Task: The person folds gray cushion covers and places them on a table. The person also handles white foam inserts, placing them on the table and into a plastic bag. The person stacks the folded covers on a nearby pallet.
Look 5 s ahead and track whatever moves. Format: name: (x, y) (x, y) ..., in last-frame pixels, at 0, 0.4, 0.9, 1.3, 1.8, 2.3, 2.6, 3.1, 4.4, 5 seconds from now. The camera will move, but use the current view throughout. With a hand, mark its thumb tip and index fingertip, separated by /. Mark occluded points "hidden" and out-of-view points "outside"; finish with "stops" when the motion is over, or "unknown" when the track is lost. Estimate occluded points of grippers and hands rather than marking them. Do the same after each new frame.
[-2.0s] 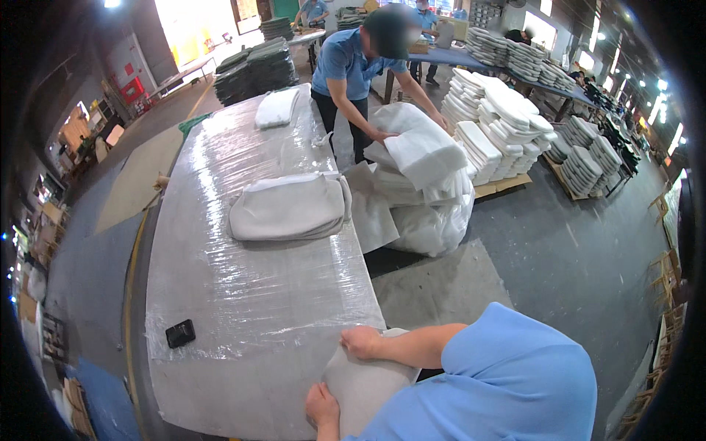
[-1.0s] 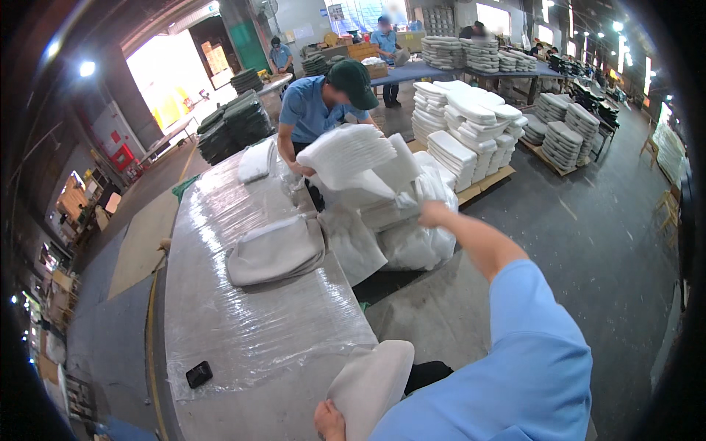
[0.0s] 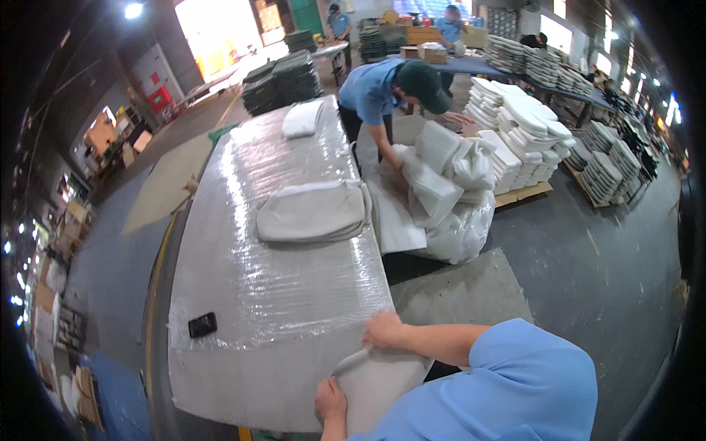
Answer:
right hand: (364, 345)/(369, 330) (362, 354)/(373, 347) (358, 346)/(370, 345) (353, 350)/(369, 350) stops

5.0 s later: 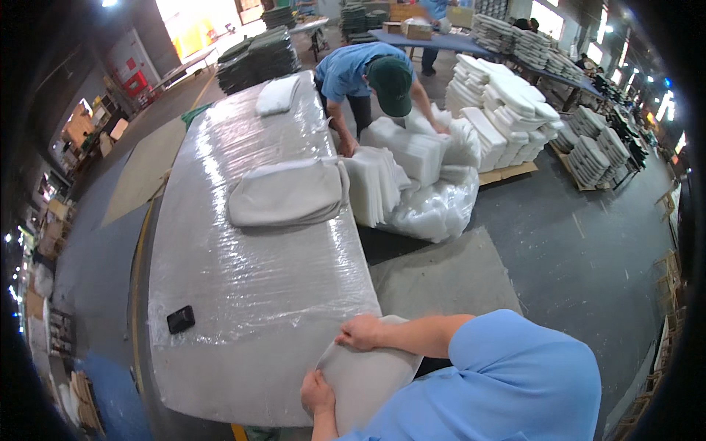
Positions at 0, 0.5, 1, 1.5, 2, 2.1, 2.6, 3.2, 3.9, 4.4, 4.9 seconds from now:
gray covered seat cushion: (368, 373) (365, 372) (368, 370) (371, 382) (368, 383) (371, 380) (366, 382) (362, 382) (341, 388) (349, 386) (286, 328)
left hand: (319, 371)/(320, 378) (319, 371)/(319, 379) (320, 369)/(320, 377) (321, 372)/(320, 377) (315, 397)/(312, 398) (310, 395)/(308, 396) (307, 393)/(310, 400) (304, 401)/(297, 399) (288, 437)/(307, 424) (295, 433)/(303, 420) (336, 420)/(304, 406)
right hand: (336, 341)/(350, 337) (335, 340)/(349, 336) (336, 340)/(352, 336) (338, 330)/(351, 328) (370, 336)/(379, 322) (370, 336)/(375, 323) (346, 329)/(357, 322) (345, 316)/(351, 306) (359, 316)/(367, 320) (389, 304)/(389, 294) (348, 361)/(349, 303)

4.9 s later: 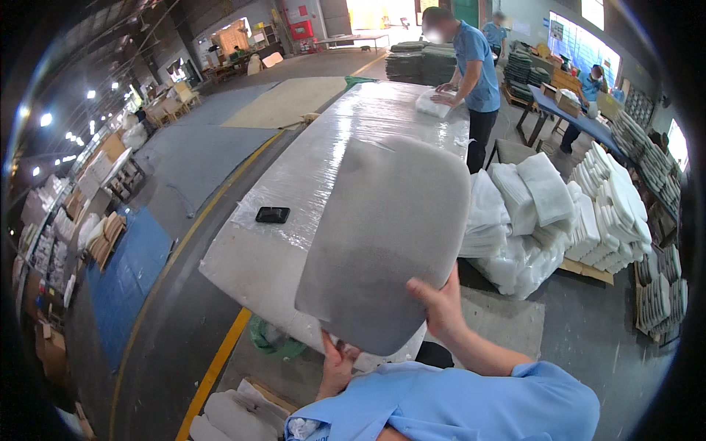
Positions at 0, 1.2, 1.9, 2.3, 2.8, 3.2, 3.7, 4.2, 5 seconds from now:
gray covered seat cushion: (386, 240) (392, 358) (393, 345) (393, 352) (398, 361) (403, 359) (403, 358) (397, 359) (399, 353)
gray fabric cushion cover: (419, 176) (419, 176) (419, 176) (419, 176) (419, 176) (419, 176) (419, 176) (419, 176) (415, 147)
left hand: (356, 347)/(339, 322) (355, 333)/(349, 339) (339, 342)/(329, 335) (331, 376)/(316, 375) (332, 372)/(322, 383) (334, 381)/(332, 382) (332, 368)/(331, 383) (332, 369)/(330, 383) (352, 376)/(348, 391)
right hand: (422, 274)/(442, 245) (402, 316)/(403, 310) (407, 287)/(413, 286) (430, 321)/(455, 309) (427, 316)/(452, 322) (427, 316)/(450, 324) (422, 314)/(442, 321) (443, 230)/(447, 218) (442, 147)/(439, 145)

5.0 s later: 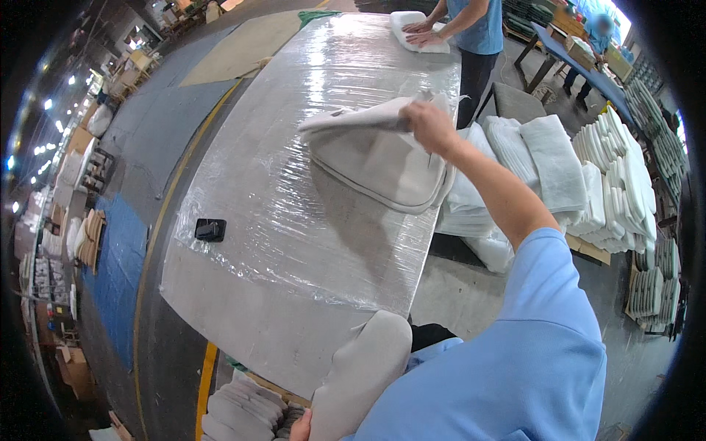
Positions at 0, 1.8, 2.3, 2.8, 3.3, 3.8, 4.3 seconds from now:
gray covered seat cushion: (361, 373) (352, 363) (353, 383) (380, 370) (390, 378) (380, 374) (384, 370)
gray fabric cushion cover: (370, 118) (391, 156) stops
left hand: (313, 404)/(314, 411) (313, 397)/(311, 394) (303, 430)/(298, 412) (313, 396)/(320, 401) (321, 404)/(321, 402) (306, 397)/(304, 393) (316, 394)/(311, 392)
right hand: (410, 125)/(405, 121) (376, 296)/(380, 304) (400, 325)/(404, 326) (388, 334)/(409, 332) (395, 332)/(416, 331) (388, 326)/(406, 326) (397, 334)/(417, 333)

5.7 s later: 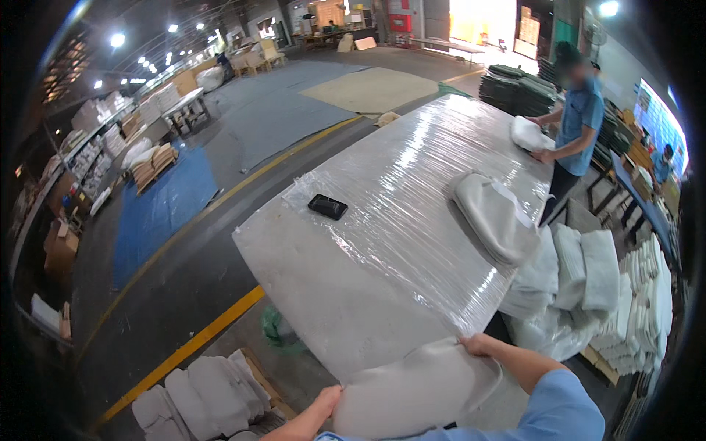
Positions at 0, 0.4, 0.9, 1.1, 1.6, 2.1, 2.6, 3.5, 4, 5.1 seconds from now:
gray covered seat cushion: (416, 391) (389, 351) (408, 349) (413, 353) (414, 376) (412, 360) (414, 372) (426, 384) (430, 387) (412, 368)
left hand: (342, 386)/(346, 394) (308, 343)/(318, 341) (320, 375)/(330, 364) (323, 382)/(332, 371) (335, 384)/(348, 381) (296, 364)/(313, 355) (326, 369)/(344, 372) (411, 399)/(393, 391) (410, 359)/(399, 358) (363, 395)/(356, 399)
right hand: (454, 338)/(468, 348) (478, 282)/(474, 291) (504, 290)/(473, 296) (496, 299)/(475, 300) (481, 338)/(474, 332) (518, 311)/(497, 308) (485, 314)/(475, 325) (440, 349)/(436, 337) (420, 346)/(421, 343) (457, 324)/(448, 326)

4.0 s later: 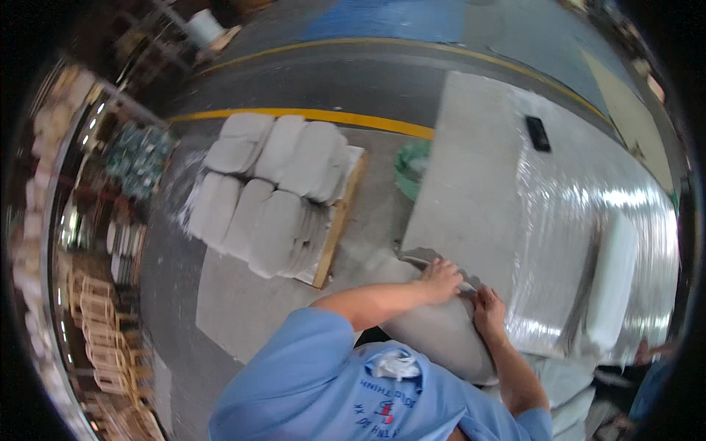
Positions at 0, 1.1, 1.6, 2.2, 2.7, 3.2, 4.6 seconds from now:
gray covered seat cushion: (436, 325) (449, 299) (415, 298) (271, 238) (293, 202) (286, 134) (294, 135)
left hand: (458, 292)/(455, 281) (405, 266)/(396, 264) (350, 278)/(357, 277) (247, 287)/(262, 277) (255, 274)/(265, 275) (234, 249)/(246, 253) (268, 287)/(270, 288)
right hand: (476, 295)/(478, 294) (506, 321)/(500, 314) (499, 308)/(494, 291) (274, 287)/(279, 269) (305, 220)/(305, 214) (306, 117)/(316, 119) (334, 212)/(346, 209)

